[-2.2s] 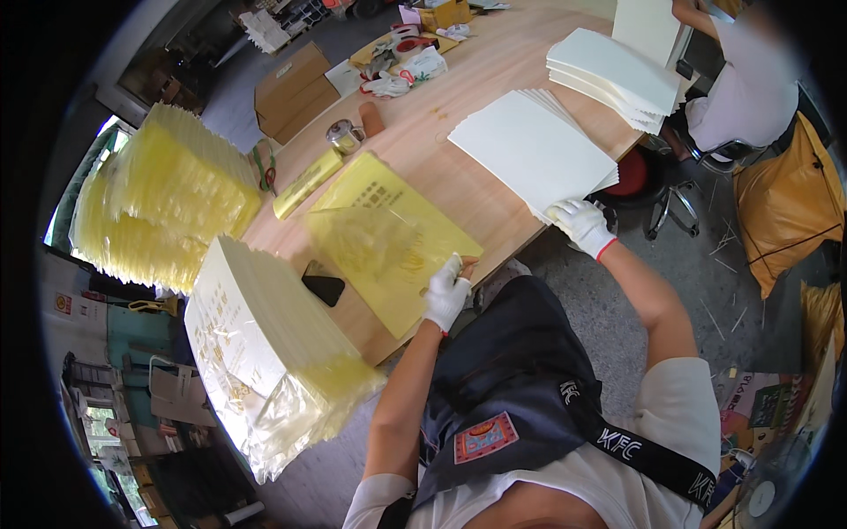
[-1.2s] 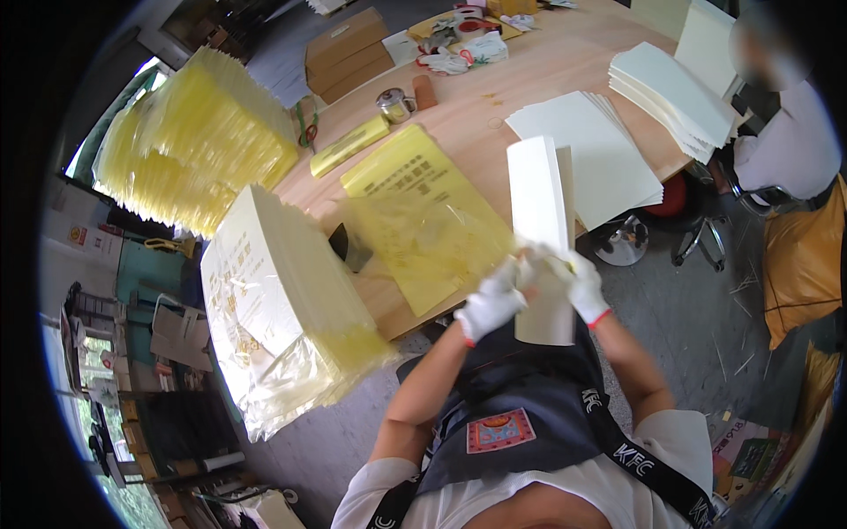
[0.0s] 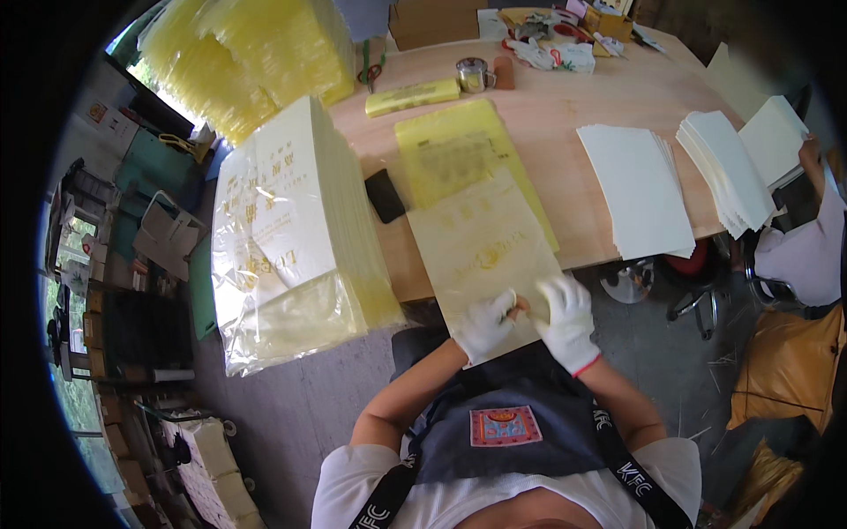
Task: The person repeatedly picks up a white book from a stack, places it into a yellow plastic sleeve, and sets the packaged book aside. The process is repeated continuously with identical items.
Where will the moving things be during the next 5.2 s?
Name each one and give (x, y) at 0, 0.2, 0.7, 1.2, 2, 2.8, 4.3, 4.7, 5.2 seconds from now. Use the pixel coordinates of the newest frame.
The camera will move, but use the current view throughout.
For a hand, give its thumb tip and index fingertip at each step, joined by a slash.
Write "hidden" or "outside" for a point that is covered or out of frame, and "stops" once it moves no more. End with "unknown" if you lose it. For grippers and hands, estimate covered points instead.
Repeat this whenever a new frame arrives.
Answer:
yellow translucent plastic sleeve: (483, 251) (489, 264) (483, 297) (489, 256) (402, 237) (269, 204) stops
thin white paper book: (486, 262) (492, 280) (484, 288) (488, 245) (398, 224) (269, 194) stops
yellow translucent plastic sleeve: (461, 159) (461, 159) (461, 159) (461, 159) (461, 159) (461, 159) (517, 205) (470, 195) (473, 207)
thin white paper book: (633, 189) (633, 189) (633, 189) (633, 189) (633, 189) (633, 189) (633, 189) (633, 189) (619, 230)
left hand: (517, 311)/(521, 304) (472, 321)/(475, 316) (447, 405)/(437, 405) (429, 369)/(423, 365) (389, 341)/(376, 344) (448, 306)/(447, 301) (575, 328)/(600, 315) (518, 264)/(522, 258) (567, 257)/(571, 257)
right hand: (542, 307)/(545, 279) (560, 291)/(564, 272) (557, 395)/(566, 397) (571, 343)/(577, 345) (477, 268)/(462, 260) (457, 348)/(471, 348) (497, 241)/(499, 227) (608, 267)/(613, 250) (585, 285)/(590, 276)

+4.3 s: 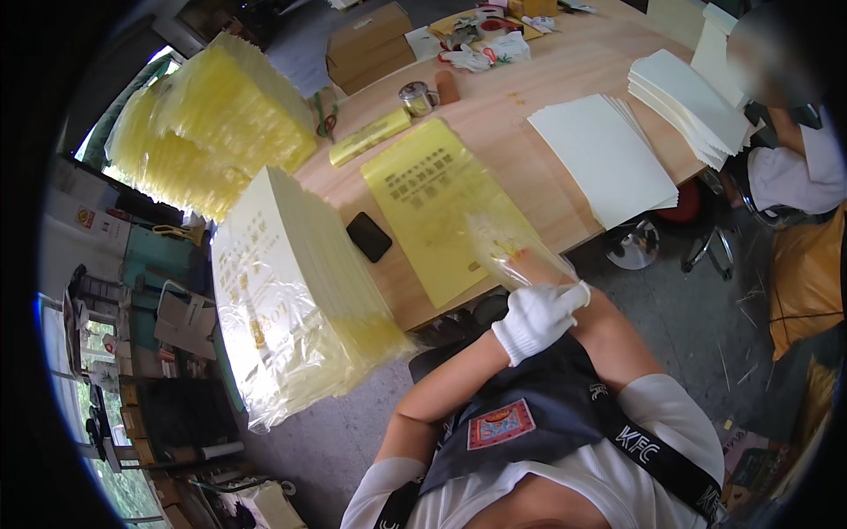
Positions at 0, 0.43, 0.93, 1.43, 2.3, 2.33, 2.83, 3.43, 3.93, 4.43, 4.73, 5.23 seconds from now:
yellow translucent plastic sleeve: (470, 218) (434, 220) (443, 229) (460, 239) (468, 221) (473, 213) (471, 282) (495, 304) (477, 256) (468, 257) (466, 256) (480, 254)
thin white paper book: (600, 159) (600, 159) (586, 206) (553, 235) (498, 255) (503, 251) (478, 290) (493, 298) (475, 245) (465, 245) (464, 244) (476, 241)
left hand: (563, 314)/(581, 295) (500, 269)/(503, 262) (546, 248)/(551, 246) (558, 309)/(547, 262) (520, 314)/(530, 299) (529, 308)/(540, 291) (522, 341)/(523, 333) (473, 408)/(468, 406) (445, 385)/(443, 377) (507, 325)/(521, 327) (511, 327)/(515, 328) (516, 351)/(513, 352)
right hand: (471, 255)/(472, 240) (591, 243)/(590, 226) (568, 269)/(570, 259) (559, 250)/(554, 249) (502, 257)/(503, 251) (500, 258)/(500, 250) (539, 296)/(538, 276) (588, 371)/(599, 372) (576, 328)/(580, 330) (525, 286)/(523, 293) (520, 288)/(518, 296) (542, 292)/(536, 292)

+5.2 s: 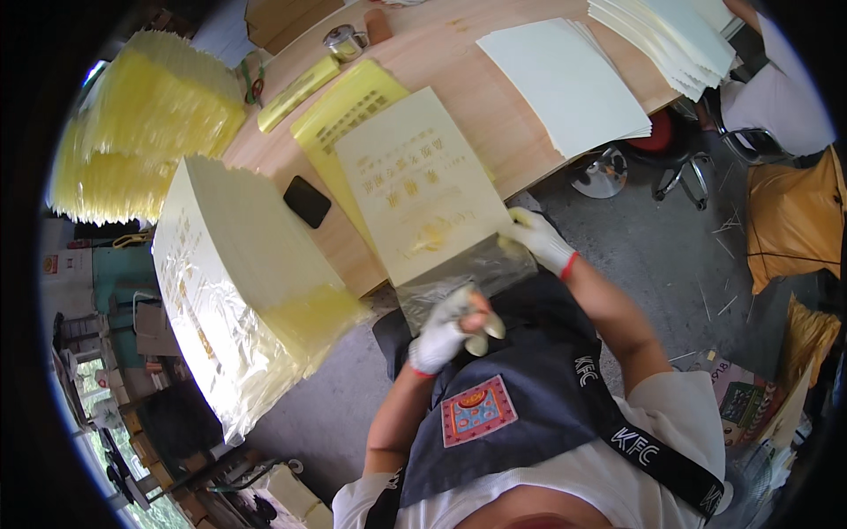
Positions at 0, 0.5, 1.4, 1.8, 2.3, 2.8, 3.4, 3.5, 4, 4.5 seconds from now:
yellow translucent plastic sleeve: (430, 198) (418, 185) (197, 281) stops
thin white paper book: (423, 185) (413, 175) (195, 270) stops
yellow translucent plastic sleeve: (351, 116) (351, 116) (351, 116) (351, 116) (391, 144) (382, 149) (381, 165) (389, 167) (382, 160) (379, 164)
left hand: (479, 311)/(476, 310) (395, 265)/(394, 270) (285, 380)/(287, 375) (424, 218)/(416, 217) (412, 189)/(411, 191) (418, 176)/(415, 165) (411, 176)/(412, 165) (449, 185)/(455, 172) (434, 217)/(436, 212) (500, 191)/(505, 189)
right hand: (504, 235)/(498, 235) (496, 224)/(488, 222) (327, 336)/(326, 292) (437, 318)/(446, 306) (427, 218)/(443, 226) (456, 181)/(461, 190) (492, 202)/(493, 206) (466, 201)/(463, 193) (506, 184)/(498, 173) (567, 155)/(570, 151)

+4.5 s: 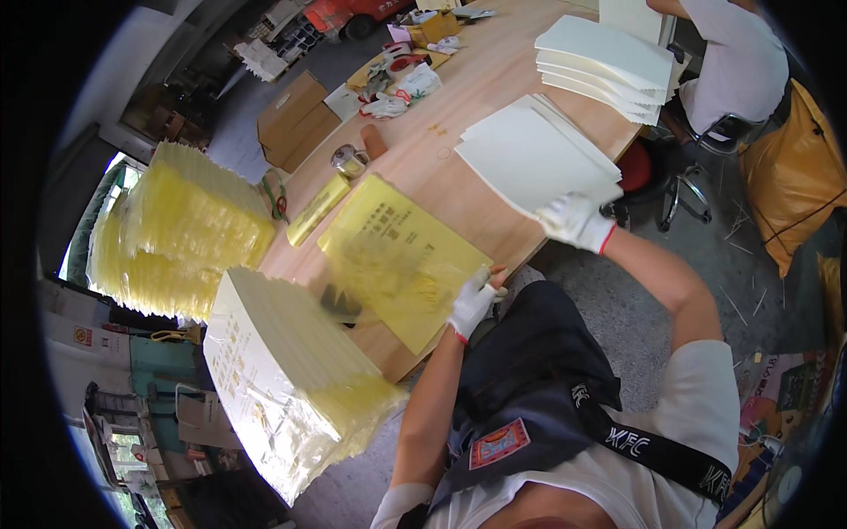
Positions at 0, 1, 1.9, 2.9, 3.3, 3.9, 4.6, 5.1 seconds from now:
yellow translucent plastic sleeve: (390, 271) (365, 293) (404, 285) (446, 332) (437, 309) (264, 380) (249, 369) (249, 369)
thin white paper book: (533, 161) (465, 248) (442, 302) (444, 325) (432, 301) (255, 370) (246, 361) (246, 361)
left hand: (494, 274)/(499, 271) (369, 290)/(366, 264) (458, 313)/(462, 300) (455, 419)/(448, 422) (429, 408)/(427, 405) (255, 469)/(261, 467) (435, 346)/(429, 341) (433, 299)/(432, 299)
right hand: (545, 227)/(547, 223) (524, 288)/(536, 280) (463, 332)/(457, 315) (538, 367)/(552, 362) (538, 309)/(540, 311) (339, 353)/(341, 353) (462, 388)/(470, 379) (455, 330)/(466, 338)

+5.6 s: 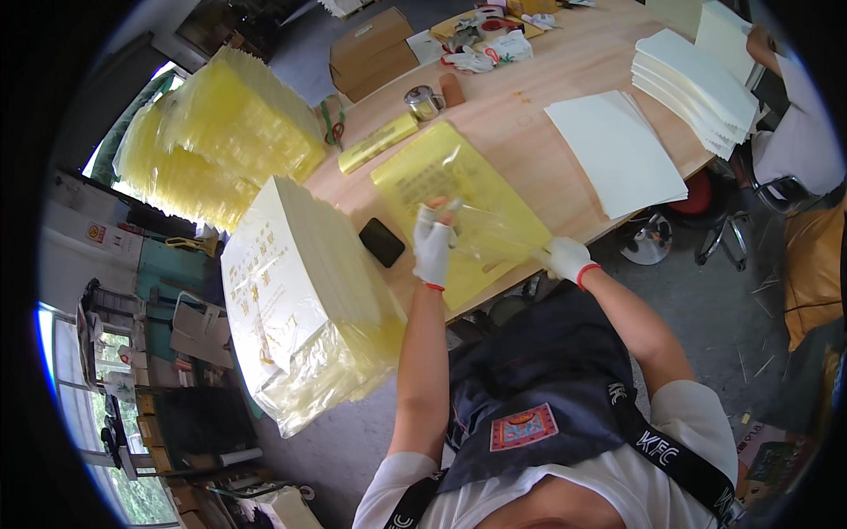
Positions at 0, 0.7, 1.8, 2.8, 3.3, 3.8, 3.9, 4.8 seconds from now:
yellow translucent plastic sleeve: (457, 214) (471, 205) (480, 244) (428, 238) (478, 210) (473, 243) (474, 252) (488, 266)
thin white paper book: (614, 152) (614, 152) (565, 246) (505, 276) (519, 249) (495, 259) (488, 260) (488, 259)
left hand: (449, 214)/(448, 204) (495, 256)/(498, 253) (579, 309)/(562, 260) (509, 299)/(518, 292) (507, 332)/(519, 325) (512, 286)/(515, 280) (510, 303)/(512, 297) (485, 375)/(480, 373)
right hand: (529, 250)/(540, 258) (580, 234)/(581, 221) (574, 258)/(576, 260) (512, 273)/(508, 273) (534, 224)/(523, 223) (525, 305)/(523, 287) (533, 306)/(531, 281) (571, 328)/(580, 329)

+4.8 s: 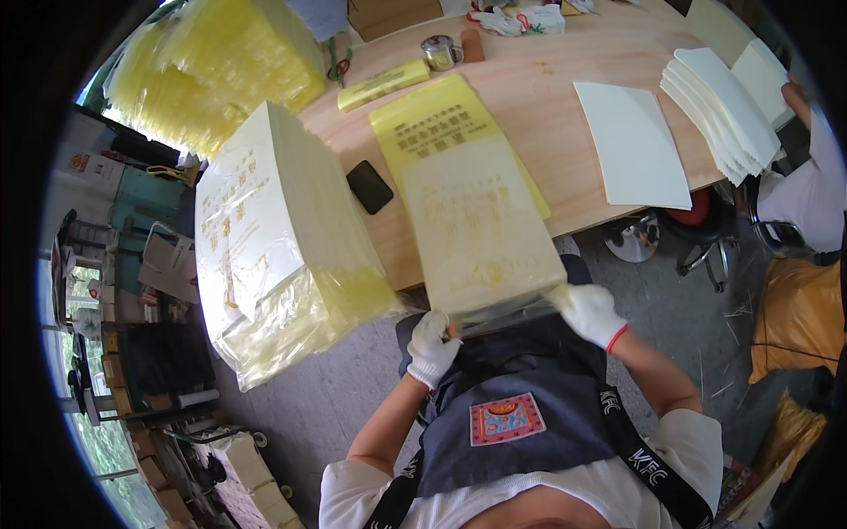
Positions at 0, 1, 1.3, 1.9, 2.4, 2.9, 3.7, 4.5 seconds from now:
yellow translucent plastic sleeve: (482, 231) (233, 225) (248, 216) stops
thin white paper book: (480, 225) (231, 211) (247, 207) stops
yellow translucent plastic sleeve: (437, 126) (437, 126) (437, 126) (437, 126) (457, 166) (457, 159) (450, 164) (445, 187)
thin white paper book: (631, 144) (631, 144) (631, 144) (631, 144) (631, 144) (631, 144) (641, 148) (574, 223)
left hand: (459, 345)/(455, 343) (193, 341)/(201, 344) (323, 346)/(323, 340) (489, 234)/(481, 231) (467, 199)/(464, 199) (480, 178)/(486, 166) (484, 231)/(488, 221) (527, 247)/(527, 226)
right hand: (555, 311)/(563, 313) (301, 248)/(335, 257) (373, 318)/(395, 317) (501, 312)/(507, 317) (481, 201)/(479, 209) (531, 198)/(515, 212) (608, 207)/(618, 190) (613, 242)/(599, 234)

